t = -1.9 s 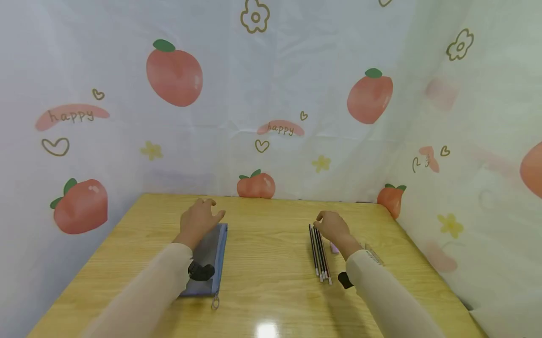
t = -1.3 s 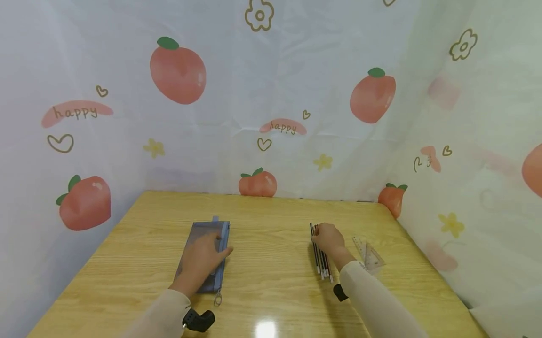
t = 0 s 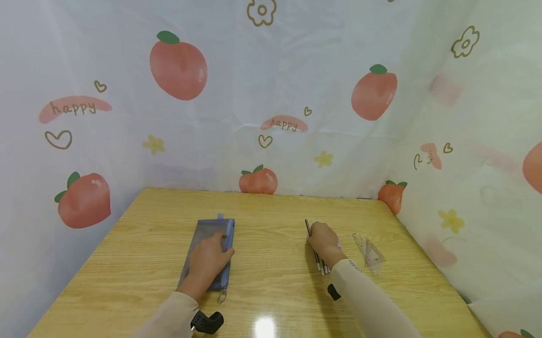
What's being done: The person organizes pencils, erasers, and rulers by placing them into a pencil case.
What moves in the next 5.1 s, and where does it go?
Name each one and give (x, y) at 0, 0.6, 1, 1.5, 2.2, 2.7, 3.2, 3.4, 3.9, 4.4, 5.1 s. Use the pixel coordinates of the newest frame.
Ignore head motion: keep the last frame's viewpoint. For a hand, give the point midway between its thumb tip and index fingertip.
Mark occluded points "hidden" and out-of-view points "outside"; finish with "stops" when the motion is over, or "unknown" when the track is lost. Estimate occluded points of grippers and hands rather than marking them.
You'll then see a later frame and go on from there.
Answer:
blue mesh pencil case: (208, 254) (215, 254) (222, 255) (232, 252) (241, 252) (245, 252) (252, 249) (254, 249) (253, 249) (254, 249) (257, 248)
dark blue pencil: (313, 245) (309, 244) (302, 241) (294, 245) (286, 249) (277, 254) (274, 249) stops
left hand: (225, 243) (232, 244) (233, 242) (236, 239) (244, 239) (250, 240) (256, 239) (258, 238) (258, 238) stops
right hand: (310, 242) (304, 240) (297, 237) (290, 238) (281, 245) (274, 247) (271, 243) (271, 242) stops

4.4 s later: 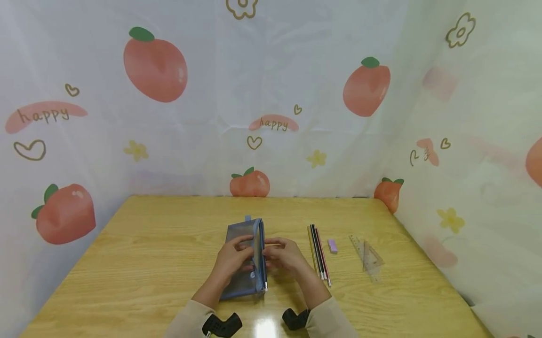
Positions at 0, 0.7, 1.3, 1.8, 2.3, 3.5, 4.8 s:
yellow pencil: (313, 252) (313, 252) (313, 252) (313, 252) (311, 252) (285, 257) (271, 260)
right hand: (261, 248) (260, 246) (278, 246) (310, 249) (309, 247) (284, 251) (267, 250)

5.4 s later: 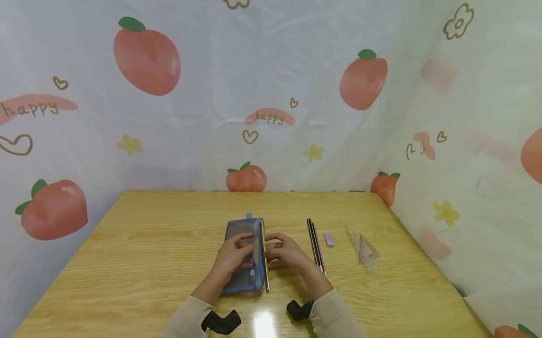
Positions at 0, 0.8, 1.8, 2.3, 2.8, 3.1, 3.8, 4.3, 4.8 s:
dark patterned pencil: (313, 245) (313, 245) (313, 245) (313, 245) (313, 245) (313, 245) (312, 247) (308, 246) (298, 247)
right hand: (262, 248) (261, 246) (261, 246) (266, 242) (290, 239) (309, 242) (309, 240) (305, 246) (294, 243)

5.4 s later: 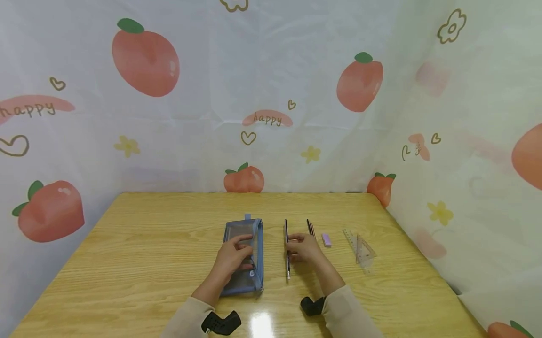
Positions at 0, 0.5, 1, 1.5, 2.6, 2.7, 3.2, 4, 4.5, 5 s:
dark patterned pencil: (287, 250) (281, 253) (273, 253) (270, 253) (266, 254) (266, 255) (264, 256) (261, 256) hidden hidden
right hand: (284, 245) (278, 245) (270, 248) (266, 248) (262, 248) (262, 248) (260, 248) (260, 248) (280, 236) (311, 234)

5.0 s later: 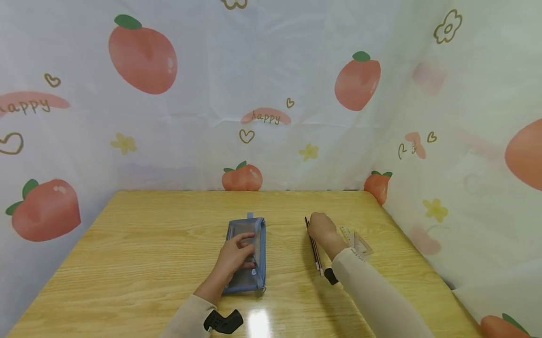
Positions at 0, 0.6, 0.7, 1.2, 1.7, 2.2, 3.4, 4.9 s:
black pencil: (312, 243) (309, 241) (308, 241) (299, 243) (288, 250) (280, 255) (270, 257) (262, 255)
right hand: (309, 232) (305, 231) (304, 232) (296, 238) (285, 245) (277, 252) (265, 252) (260, 248)

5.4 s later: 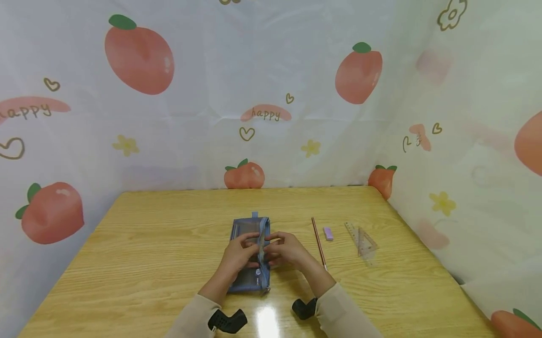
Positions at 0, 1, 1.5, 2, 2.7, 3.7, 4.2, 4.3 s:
red striped pencil: (319, 244) (319, 244) (319, 245) (317, 246) (305, 248) (284, 254) (278, 254) (276, 254)
right hand: (262, 246) (313, 234) (319, 239) (311, 241) (302, 241) (279, 246) (274, 246) (271, 246)

